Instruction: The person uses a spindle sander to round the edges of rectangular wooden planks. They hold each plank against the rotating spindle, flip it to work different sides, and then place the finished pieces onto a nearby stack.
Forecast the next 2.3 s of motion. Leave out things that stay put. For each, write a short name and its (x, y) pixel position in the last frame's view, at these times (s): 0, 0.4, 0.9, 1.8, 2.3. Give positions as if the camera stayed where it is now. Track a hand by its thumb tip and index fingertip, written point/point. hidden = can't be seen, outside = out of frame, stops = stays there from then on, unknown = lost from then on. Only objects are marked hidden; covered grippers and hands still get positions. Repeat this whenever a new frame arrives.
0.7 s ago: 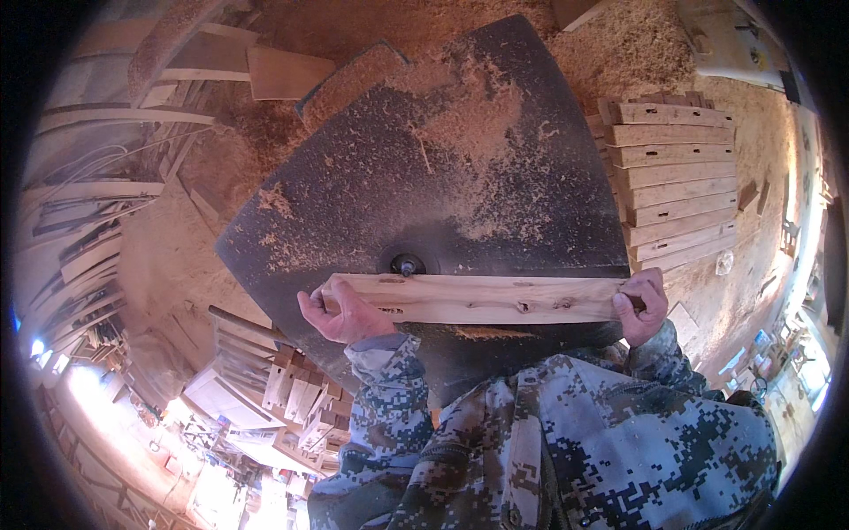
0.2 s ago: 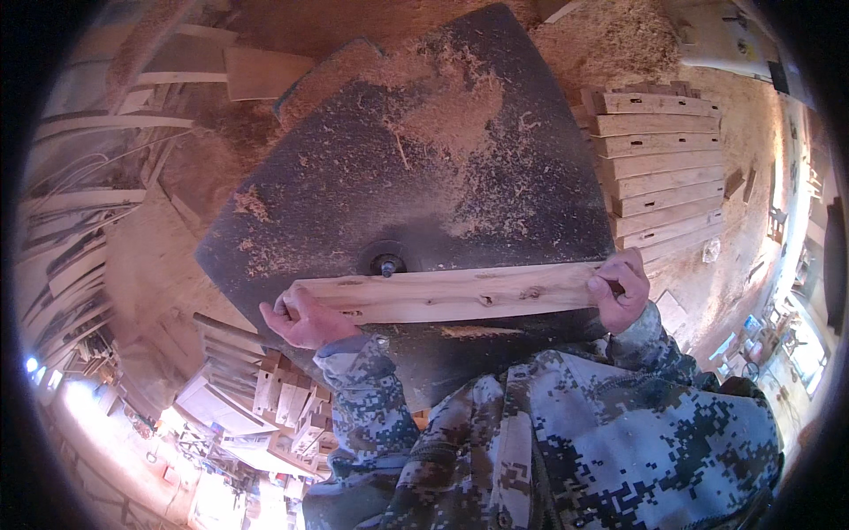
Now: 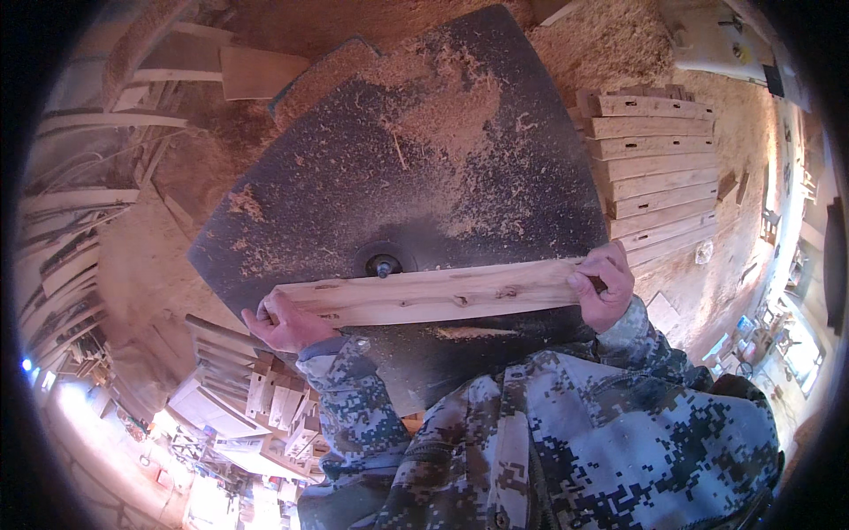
light wooden plank with knots and slots: (431, 295) (406, 296) (396, 298) (387, 305) (380, 303)
left hand: (271, 294)/(248, 311) (253, 302)/(233, 316) (248, 307)/(229, 326) (244, 322)/(231, 331) (239, 325)/(226, 332)
right hand: (571, 276)/(581, 274) (539, 273)/(549, 270) (522, 272)/(533, 268) (530, 254)/(522, 236) (531, 245)/(519, 221)

